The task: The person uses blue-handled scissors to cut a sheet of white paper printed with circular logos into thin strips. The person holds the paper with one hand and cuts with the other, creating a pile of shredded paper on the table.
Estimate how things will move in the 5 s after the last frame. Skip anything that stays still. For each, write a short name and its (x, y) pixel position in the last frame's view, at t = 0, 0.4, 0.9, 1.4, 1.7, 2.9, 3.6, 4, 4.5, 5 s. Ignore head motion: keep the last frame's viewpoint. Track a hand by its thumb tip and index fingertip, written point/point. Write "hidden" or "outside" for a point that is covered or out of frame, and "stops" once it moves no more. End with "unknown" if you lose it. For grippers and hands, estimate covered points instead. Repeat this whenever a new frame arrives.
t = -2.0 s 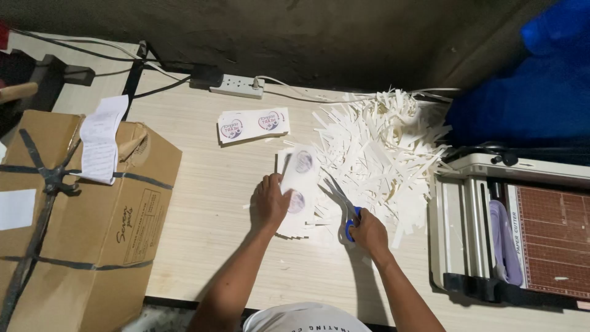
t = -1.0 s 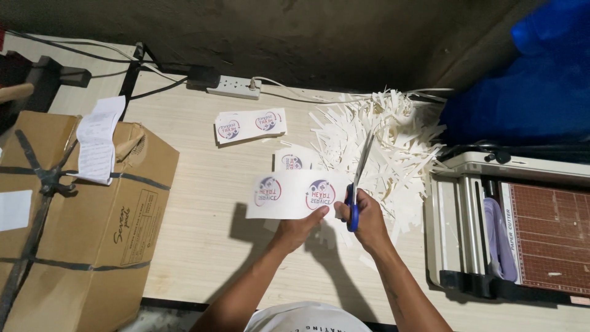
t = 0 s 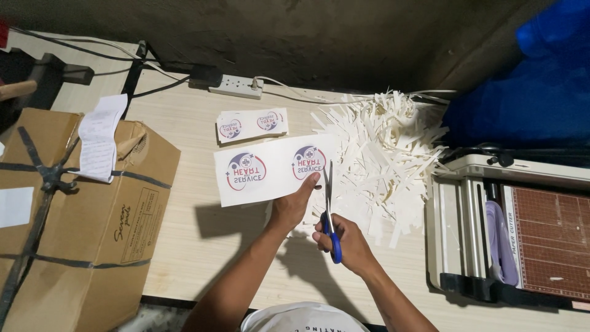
blue-handled scissors: (330, 216) (330, 214) (335, 209) (342, 203) (343, 204) (357, 196) (334, 217) (334, 216) (335, 214) (337, 207)
white paper sheet with two round logos: (275, 169) (275, 169) (280, 174) (288, 181) (291, 180) (316, 166) (308, 142) (308, 142) (312, 145) (314, 145)
left hand: (316, 175)/(314, 171) (318, 173)/(316, 170) (322, 181)/(321, 175) (332, 190)/(330, 187) (333, 189)/(330, 186) (327, 196)/(319, 191) (318, 176)/(316, 169) (317, 174)/(314, 165) (319, 179)/(314, 166) (321, 185)/(317, 169)
right hand: (313, 233)/(317, 231) (317, 230)/(319, 234) (318, 225)/(323, 231) (324, 218)/(328, 224) (325, 217)/(331, 226) (335, 210)/(339, 210) (320, 234)/(324, 234) (322, 233)/(324, 237) (319, 230)/(324, 235) (321, 224)/(326, 230)

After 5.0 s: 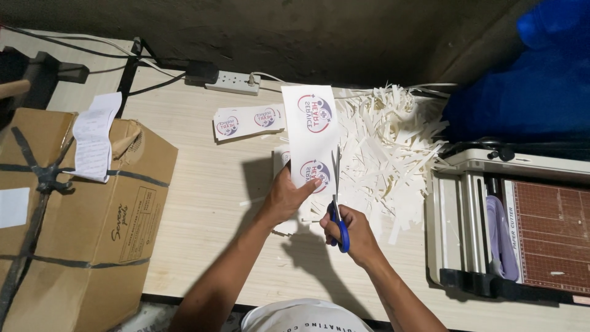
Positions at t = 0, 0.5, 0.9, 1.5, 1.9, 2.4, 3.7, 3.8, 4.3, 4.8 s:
blue-handled scissors: (336, 203) (336, 203) (343, 195) (344, 194) (348, 189) (352, 183) (411, 150) (411, 155) (382, 173) (355, 186)
white paper sheet with two round logos: (313, 140) (313, 140) (321, 152) (320, 153) (326, 157) (328, 162) (341, 185) (336, 177) (328, 177) (296, 174)
left hand: (320, 181)/(316, 165) (320, 180)/(316, 165) (324, 192)/(321, 174) (326, 192)/(322, 178) (327, 196)/(324, 181) (327, 202)/(326, 187) (321, 223)/(318, 201) (305, 203)/(300, 176) (297, 219)/(314, 165) (330, 190)/(328, 184)
right hand: (320, 220)/(326, 225) (321, 217)/(327, 226) (325, 210)/(329, 215) (326, 206)/(331, 216) (329, 201)/(330, 207) (332, 191)/(330, 192) (381, 163)/(386, 160) (381, 171)/(384, 166) (354, 185)/(355, 187) (332, 198)/(333, 198)

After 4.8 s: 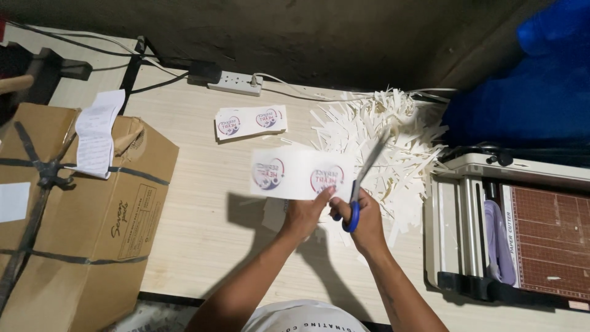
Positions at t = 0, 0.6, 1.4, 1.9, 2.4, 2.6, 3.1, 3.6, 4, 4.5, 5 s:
blue-handled scissors: (357, 187) (333, 212) (335, 209) (342, 198) (344, 199) (360, 196) (369, 184) (332, 218) (332, 213) (333, 211) (337, 204)
white paper sheet with two round logos: (298, 174) (280, 161) (282, 161) (293, 169) (295, 168) (297, 164) (333, 156) (308, 126) (312, 127) (315, 129) (323, 138)
left hand: (332, 191)/(329, 184) (320, 166)/(317, 161) (322, 169)/(321, 165) (331, 180)/(327, 171) (332, 180)/(328, 173) (327, 184)/(324, 175) (339, 198)/(331, 187) (316, 163)/(313, 156) (319, 166)/(315, 160) (321, 167)/(317, 159) (325, 175)/(318, 168)
right hand: (333, 199)/(335, 199) (316, 230)/(320, 228) (318, 224)/(324, 231) (324, 214)/(328, 219) (325, 214)/(331, 222) (344, 204)/(342, 202) (342, 198)/(346, 198) (316, 235)/(321, 232) (317, 229)/(322, 230) (319, 227)/(324, 234) (320, 221)/(325, 226)

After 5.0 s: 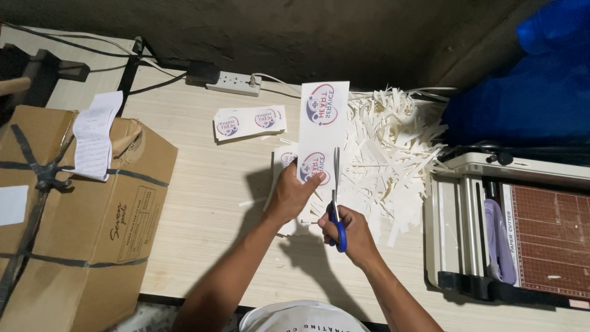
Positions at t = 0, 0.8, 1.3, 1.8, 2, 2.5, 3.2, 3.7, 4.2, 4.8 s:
blue-handled scissors: (336, 203) (336, 201) (344, 191) (343, 189) (347, 185) (351, 179) (357, 179) (365, 188) (347, 209) (341, 212)
white paper sheet with two round logos: (322, 136) (318, 141) (326, 150) (325, 150) (329, 155) (330, 161) (318, 155) (311, 191) (248, 129) (248, 121)
left hand: (323, 174)/(316, 167) (325, 178)/(319, 173) (329, 188)/(324, 180) (329, 188)/(322, 182) (330, 192)/(324, 186) (332, 198)/(328, 188) (328, 194)/(326, 187) (291, 184)/(293, 185) (232, 138)/(235, 136) (234, 135)/(223, 135)
right hand: (319, 220)/(324, 225) (320, 217)/(327, 224) (325, 205)/(329, 209) (325, 203)/(330, 211) (328, 196)/(329, 202) (331, 188)/(331, 192) (332, 197)/(340, 195) (347, 207)/(351, 207) (335, 223)/(348, 228) (333, 226)/(350, 231)

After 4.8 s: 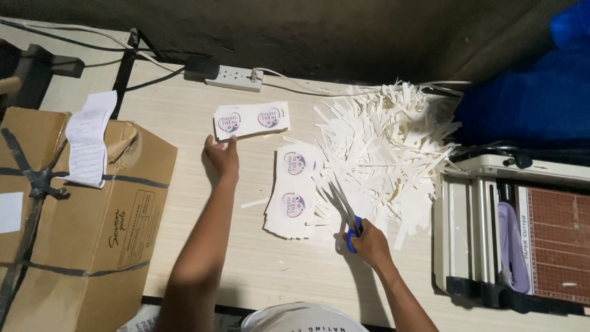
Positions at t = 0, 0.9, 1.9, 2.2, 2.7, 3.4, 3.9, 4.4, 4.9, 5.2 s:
white paper sheet with two round logos: (294, 186) (310, 237) (299, 237) (280, 236) (269, 220) (269, 228) (296, 243) (300, 251) (285, 234) (273, 241)
left hand: (237, 136)/(227, 136) (282, 193)/(273, 190) (274, 193)/(268, 184) (275, 194)/(270, 187) (288, 200)/(285, 200) (288, 202)/(284, 202) (290, 202)/(282, 199) (287, 203)/(280, 202) (287, 201)/(283, 198) (287, 207)/(284, 203)
right hand: (340, 233)/(356, 237) (343, 239)/(354, 237) (345, 241)/(356, 236) (345, 237)/(355, 230) (347, 229)/(353, 225) (346, 231)/(351, 228) (343, 239)/(352, 229) (344, 235)/(355, 229) stops

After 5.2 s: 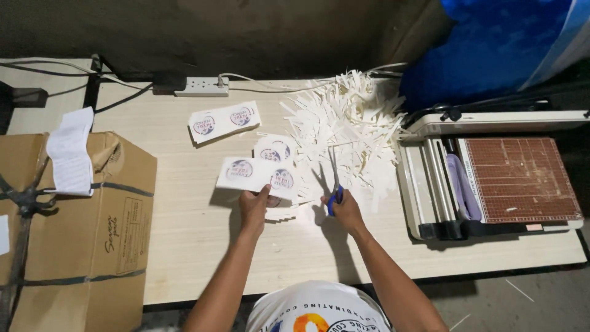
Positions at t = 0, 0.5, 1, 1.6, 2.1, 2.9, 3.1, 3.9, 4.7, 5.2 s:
blue-handled scissors: (335, 185) (333, 183) (325, 182) (329, 215) (325, 214) (328, 196) (332, 190) (332, 181) (352, 163) (321, 205)
white paper sheet with two round logos: (259, 175) (275, 185) (270, 196) (257, 178) (268, 169) (271, 156) (280, 156) (282, 158) (322, 141) (285, 121)
left hand: (269, 187)/(266, 185) (288, 198)/(285, 192) (302, 199)/(301, 197) (292, 180)/(288, 174) (308, 172)/(304, 168) (312, 159)/(309, 155) (318, 165)/(314, 160) (319, 166)/(317, 162) (324, 179)/(316, 169) (296, 155)/(289, 146)
right hand: (321, 197)/(334, 202) (316, 195)/(322, 194) (311, 198)/(318, 197) (317, 234)/(320, 230) (312, 234)/(316, 231) (316, 212)/(321, 218) (319, 208)/(323, 212) (319, 196)/(323, 204) (330, 178)/(331, 177) (308, 225)/(313, 221)

